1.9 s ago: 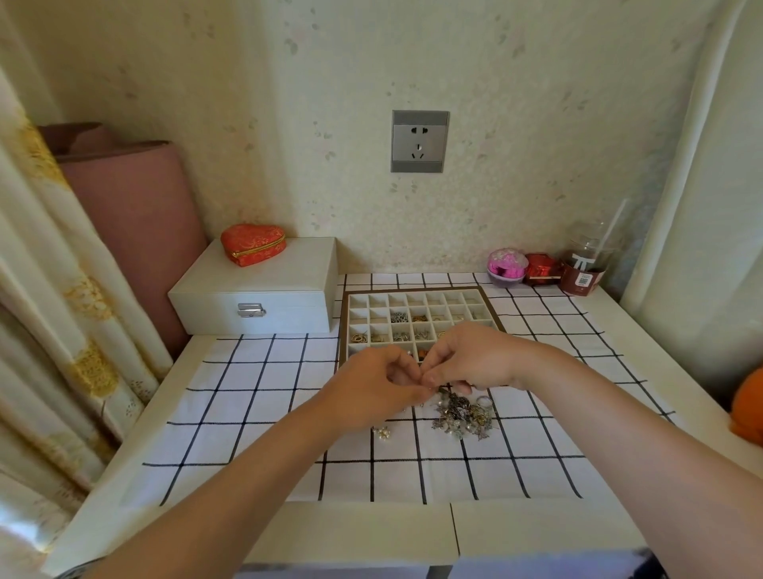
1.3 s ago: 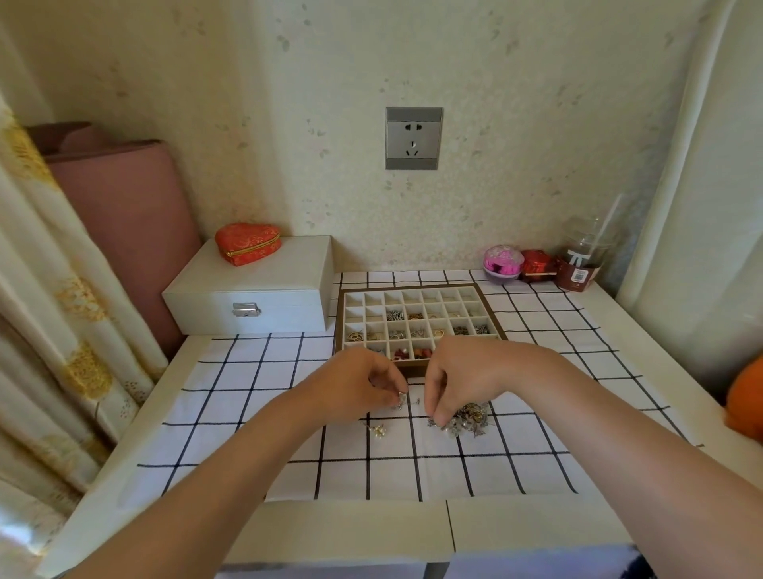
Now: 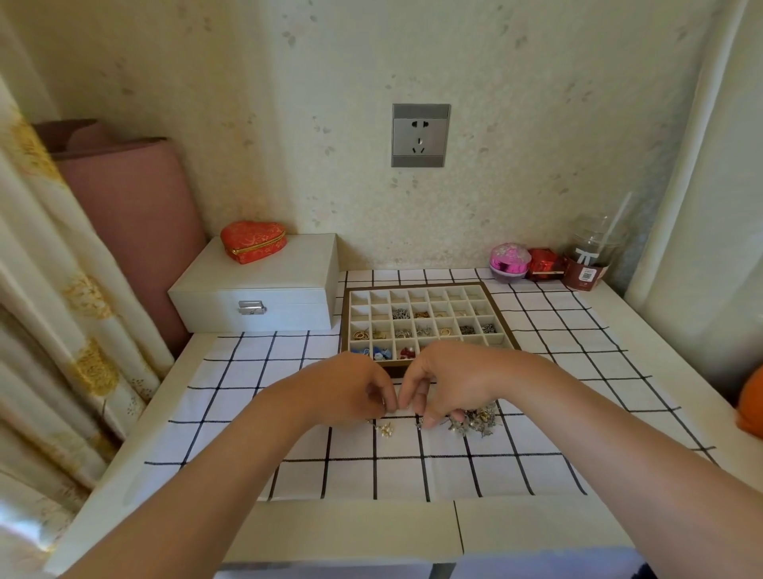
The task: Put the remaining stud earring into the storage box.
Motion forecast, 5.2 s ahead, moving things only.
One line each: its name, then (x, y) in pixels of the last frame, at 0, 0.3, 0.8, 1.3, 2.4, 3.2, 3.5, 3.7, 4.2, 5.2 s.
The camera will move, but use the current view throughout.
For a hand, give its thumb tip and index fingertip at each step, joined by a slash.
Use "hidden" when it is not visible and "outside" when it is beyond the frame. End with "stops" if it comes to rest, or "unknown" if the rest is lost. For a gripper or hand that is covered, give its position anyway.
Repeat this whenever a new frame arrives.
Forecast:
small pale stud earring: (403, 404) (403, 404) (389, 349) (349, 297) hidden hidden hidden hidden hidden hidden
gold flower earring: (385, 429) (385, 429) (385, 429) (385, 429) (385, 429) (385, 425) (377, 375) (371, 332) (357, 297) (374, 311)
left hand: (386, 407)/(400, 411) (377, 394)/(396, 387) (389, 357)/(389, 346) (336, 302)/(340, 295) (351, 348)/(351, 327) (347, 422)/(370, 403) (367, 369)/(378, 361) (365, 324)/(371, 317) (356, 304)/(354, 296) (361, 333)/(356, 311)
right hand: (425, 421)/(402, 408) (404, 402)/(394, 394) (384, 359)/(385, 355) (351, 297)/(347, 296) (373, 318)/(347, 321) (383, 431)/(372, 425) (376, 385)/(371, 373) (363, 343)/(369, 332) (361, 298)/(356, 286) (375, 308)/(371, 311)

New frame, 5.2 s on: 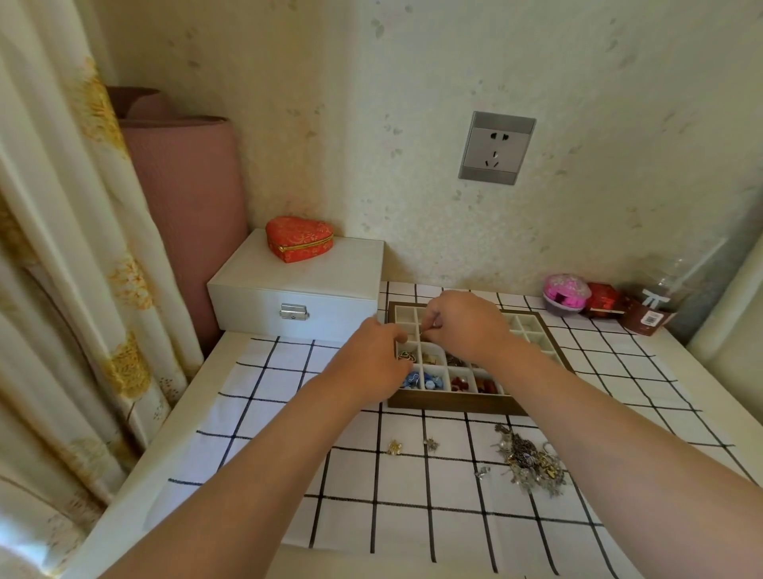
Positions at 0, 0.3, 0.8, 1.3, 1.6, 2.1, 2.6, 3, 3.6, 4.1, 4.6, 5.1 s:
gold stud earring: (395, 448) (395, 448) hidden hidden hidden (431, 337) (425, 337) (425, 339) (433, 340) stops
silver flower stud earring: (430, 444) (430, 444) (430, 444) (430, 444) (430, 444) (430, 444) (430, 444) (430, 444) (430, 444) (425, 405) (425, 345) (407, 335)
left hand: (413, 356)/(408, 329) (413, 359)/(411, 337) (408, 452)/(418, 449) (450, 380)/(430, 374) (440, 366)/(442, 364) (426, 325)/(432, 327) (438, 380)/(431, 340) (442, 382)/(435, 339) (423, 431)/(427, 425) (425, 404)/(430, 404) (398, 340)/(399, 332) (409, 375)/(395, 345)
right hand: (425, 329)/(421, 331) (424, 326)/(424, 319) (429, 402)/(421, 401) (415, 410)/(414, 396) (421, 381)/(422, 366) (436, 335)/(432, 333) (429, 332)/(429, 340) (429, 334)/(433, 348) (440, 416)/(430, 417) (425, 409)/(422, 411) (426, 344)/(421, 350) (407, 332)/(404, 334)

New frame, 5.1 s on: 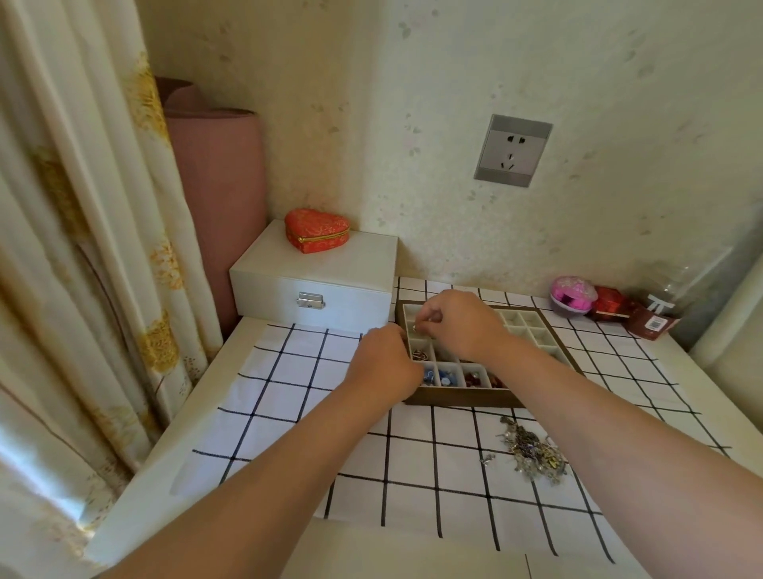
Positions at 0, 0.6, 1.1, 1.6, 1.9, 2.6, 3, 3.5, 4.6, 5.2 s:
small silver earring: (488, 458) (488, 458) (488, 458) (476, 440) (470, 370) (423, 318) (419, 333) hidden hidden hidden
left hand: (420, 365)/(406, 336) (425, 359)/(407, 334) (473, 429)/(477, 424) (486, 446)/(483, 436) (475, 375)/(477, 368) (410, 320)/(421, 315) (426, 357)/(411, 329) (418, 359)/(411, 335) (522, 439)/(532, 438) (535, 421)/(542, 419)
right hand: (418, 325)/(415, 327) (417, 324)/(416, 318) (479, 422)/(474, 423) (479, 437)/(476, 435) (473, 373)/(472, 381) (427, 318)/(423, 324) (419, 326)/(416, 335) (427, 330)/(412, 337) (537, 432)/(519, 433) (551, 436)/(533, 431)

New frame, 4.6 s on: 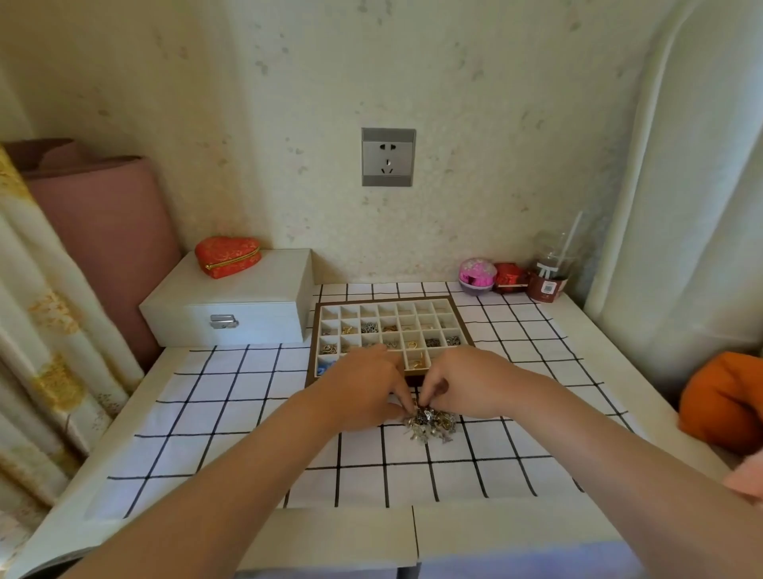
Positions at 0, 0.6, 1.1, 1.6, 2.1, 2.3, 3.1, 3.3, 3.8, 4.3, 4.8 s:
silver chain necklace: (426, 417) (426, 413) (424, 399) (415, 375) (402, 350) (410, 316) (421, 249) (421, 248) (446, 265) (442, 297) hidden
left hand: (413, 409)/(424, 406) (426, 391)/(436, 388) (397, 400)/(406, 401) (421, 355)/(419, 352) (390, 287)/(395, 290) (388, 266)/(398, 275) (397, 201)/(403, 202) (409, 202)/(415, 203) (450, 238)/(452, 240) (440, 284)/(442, 287) (438, 312)/(442, 303)
right hand: (429, 400)/(415, 404) (442, 402)/(429, 401) (435, 377)/(435, 376) (420, 337)/(417, 339) (418, 314)/(396, 334) (395, 334)/(381, 319) (443, 285)/(441, 281) (441, 285)/(440, 281) (438, 282)/(436, 276) (450, 296)/(445, 288) (455, 311)/(436, 309)

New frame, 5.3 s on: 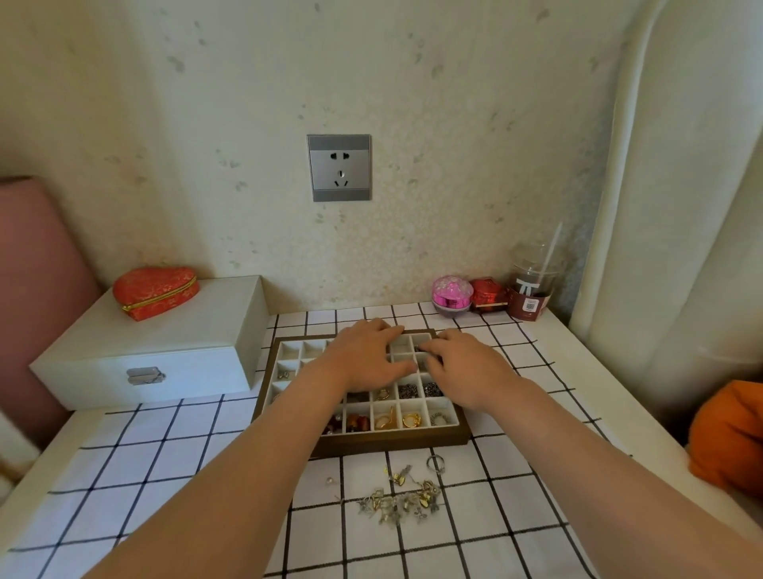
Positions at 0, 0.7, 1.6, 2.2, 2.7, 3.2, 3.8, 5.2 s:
silver ring: (435, 463) (435, 463) (415, 366) (407, 340) (407, 340) hidden hidden hidden
pearl stud earring: (330, 481) (330, 481) (330, 481) (330, 481) (330, 481) (330, 481) (320, 478) (404, 356)
left hand: (418, 360)/(405, 321) (428, 433)/(431, 423) (422, 366)/(415, 369) (389, 361)/(387, 341) (394, 374)/(392, 338) (347, 434)/(352, 425) (310, 486)/(318, 468) (393, 384)/(392, 356)
right hand: (425, 353)/(417, 345) (438, 447)/(428, 449) (418, 372)/(417, 364) (407, 333)/(404, 335) (411, 338)/(402, 339) (346, 436)/(337, 435) (319, 477)/(317, 480) (404, 354)/(405, 366)

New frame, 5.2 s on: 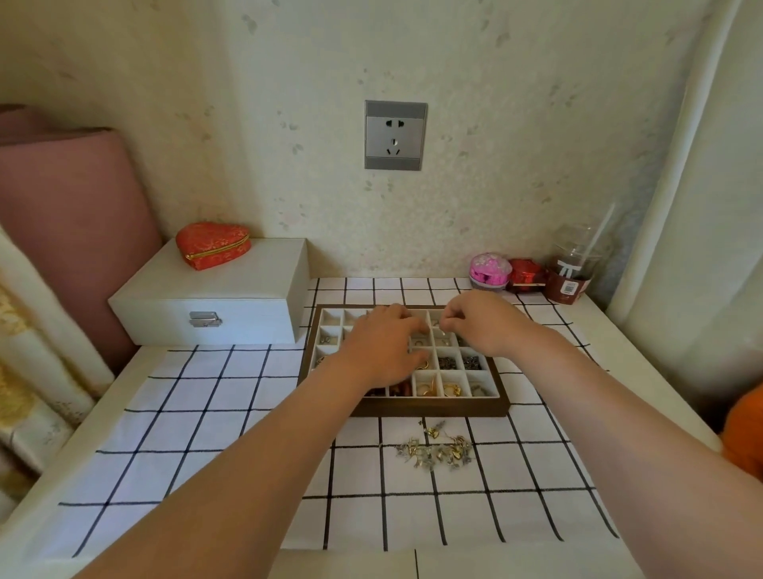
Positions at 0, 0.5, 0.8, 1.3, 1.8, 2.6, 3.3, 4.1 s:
gold leaf-shaped earring: (433, 431) (433, 431) (433, 431) (433, 431) (433, 431) (433, 431) (425, 407) (430, 315)
left hand: (431, 348)/(430, 323) (432, 348)/(429, 322) (432, 348)/(433, 319) (440, 349)/(445, 331) (419, 359)/(424, 330) (407, 429)/(422, 421) (409, 410)/(423, 403) (426, 313)/(428, 315)
right hand: (442, 322)/(442, 333) (439, 334)/(438, 343) (456, 335)/(437, 340) (464, 337)/(441, 341) (460, 341)/(436, 334) (438, 414)/(418, 414) (427, 407)/(423, 413) (434, 311)/(428, 324)

